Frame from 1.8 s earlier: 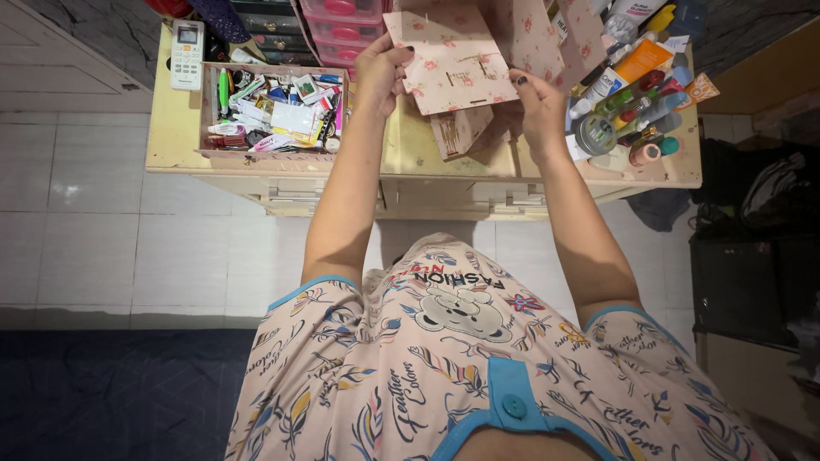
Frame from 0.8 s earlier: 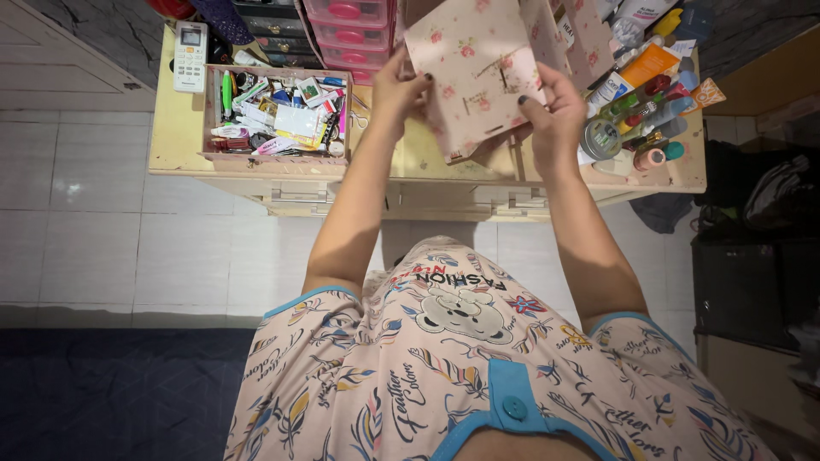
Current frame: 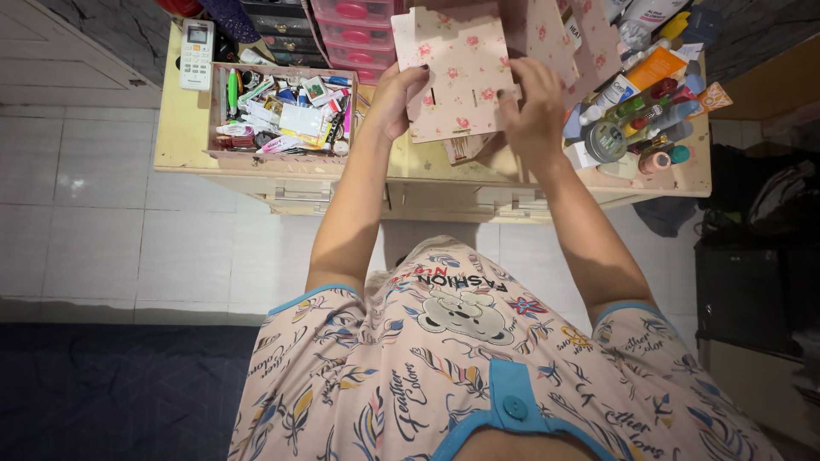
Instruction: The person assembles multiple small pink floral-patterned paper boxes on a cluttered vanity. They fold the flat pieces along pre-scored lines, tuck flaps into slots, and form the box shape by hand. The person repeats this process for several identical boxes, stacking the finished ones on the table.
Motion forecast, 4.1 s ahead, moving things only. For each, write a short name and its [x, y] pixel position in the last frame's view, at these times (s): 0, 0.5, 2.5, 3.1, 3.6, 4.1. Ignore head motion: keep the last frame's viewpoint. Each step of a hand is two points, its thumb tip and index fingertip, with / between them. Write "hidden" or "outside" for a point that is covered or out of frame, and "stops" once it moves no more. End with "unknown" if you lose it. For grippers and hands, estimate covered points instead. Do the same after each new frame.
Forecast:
small pink floral panel with tabs: [455, 73] [465, 79] [457, 35] [449, 86] [440, 79] [439, 83]
left hand: [423, 73]/[430, 59] [432, 83]/[438, 69] [436, 41]/[461, 26] [417, 71]/[421, 66] [403, 67]/[408, 51] [400, 73]/[403, 54]
right hand: [508, 90]/[512, 60] [513, 103]/[529, 67] [469, 4]/[474, 11] [492, 70]/[499, 34] [501, 93]/[501, 65] [508, 98]/[504, 67]

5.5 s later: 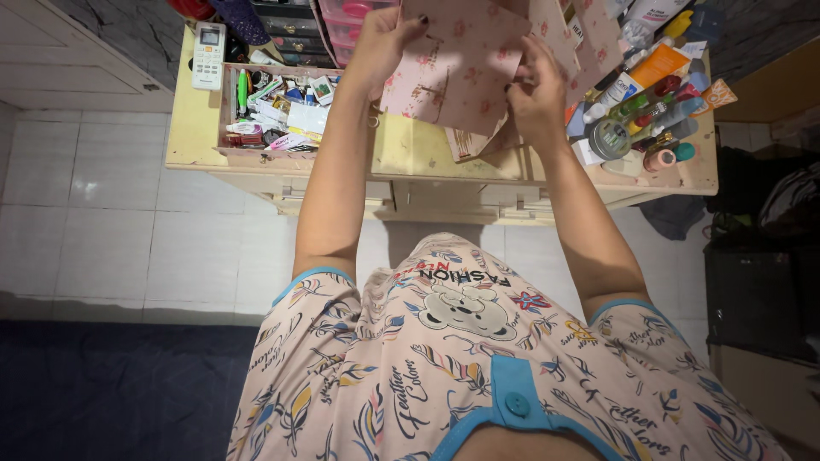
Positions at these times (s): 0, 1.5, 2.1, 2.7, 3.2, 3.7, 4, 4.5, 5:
small pink floral panel with tabs: [455, 64] [414, 106] [399, 112] [394, 110] [425, 64] [443, 22] [405, 27] [330, 76] [377, 75]
pink floral organizer with dividers: [551, 41] [551, 41] [551, 41] [532, 16] outside [509, 8] [500, 2] outside [519, 2]
left hand: [423, 24]/[430, 27] [371, 99]/[377, 96] [370, 125]/[370, 121] [359, 131]/[357, 124] [345, 104]/[346, 94] [336, 79]/[340, 66] [318, 80]/[321, 66] [285, 101]/[287, 97] [359, 76]/[354, 66]
right hand: [514, 90]/[523, 39] [571, 39]/[566, 19] [588, 9]/outside outside outside outside outside outside outside

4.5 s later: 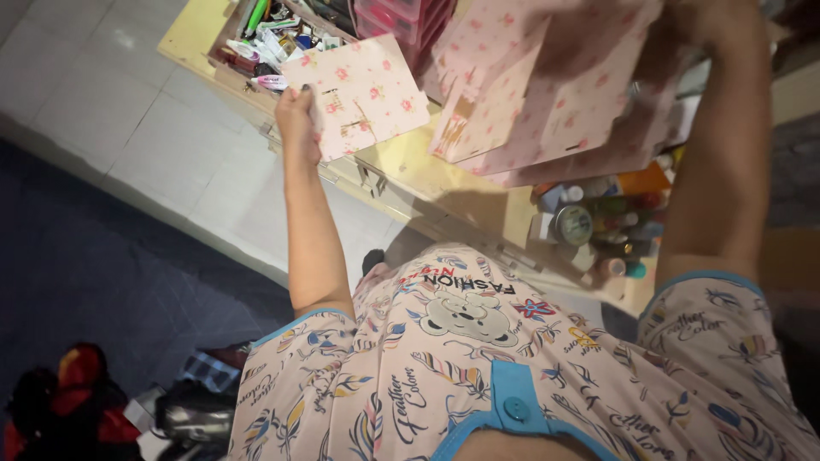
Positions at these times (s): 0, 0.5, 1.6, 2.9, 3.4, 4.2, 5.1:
small pink floral panel with tabs: [359, 97] [406, 105] [432, 84] [432, 84] [432, 84] [432, 84] [444, 105]
pink floral organizer with dividers: [557, 87] [576, 110] [577, 117] hidden hidden [589, 138] hidden
pink floral panel with long slot: hidden [467, 39] [467, 39] [483, 16] [484, 11] [483, 16] [480, 45]
left hand: [312, 90]/[315, 86] [392, 90]/[391, 78] [454, 42]/[451, 52] [457, 12]/[453, 5] [453, 3]/[456, 4] [449, 14]/[454, 16] [429, 145]/[446, 123]
right hand: [673, 28]/[677, 25] [694, 79]/[707, 71] [680, 88]/[674, 74] unknown

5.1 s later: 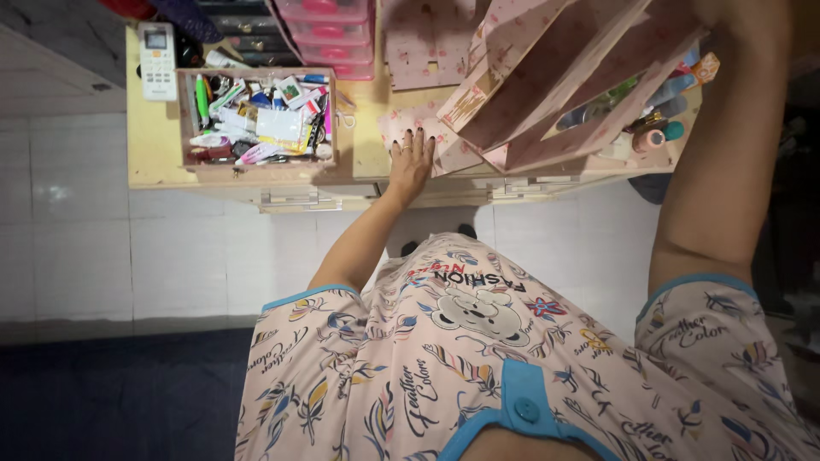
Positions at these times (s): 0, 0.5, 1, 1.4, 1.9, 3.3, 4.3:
small pink floral panel with tabs: [433, 138] [450, 156] [466, 116] [519, 62] [494, 55] [468, 90] [495, 92]
pink floral organizer with dividers: hidden hidden [501, 39] [503, 35] [508, 8] [542, 51] [542, 51]
left hand: [423, 160]/[431, 134] [422, 146]/[423, 152] [402, 123]/[413, 121] [421, 87]/[434, 82] [415, 64]/[430, 60] [427, 84]/[430, 68] [450, 93]/[464, 96]

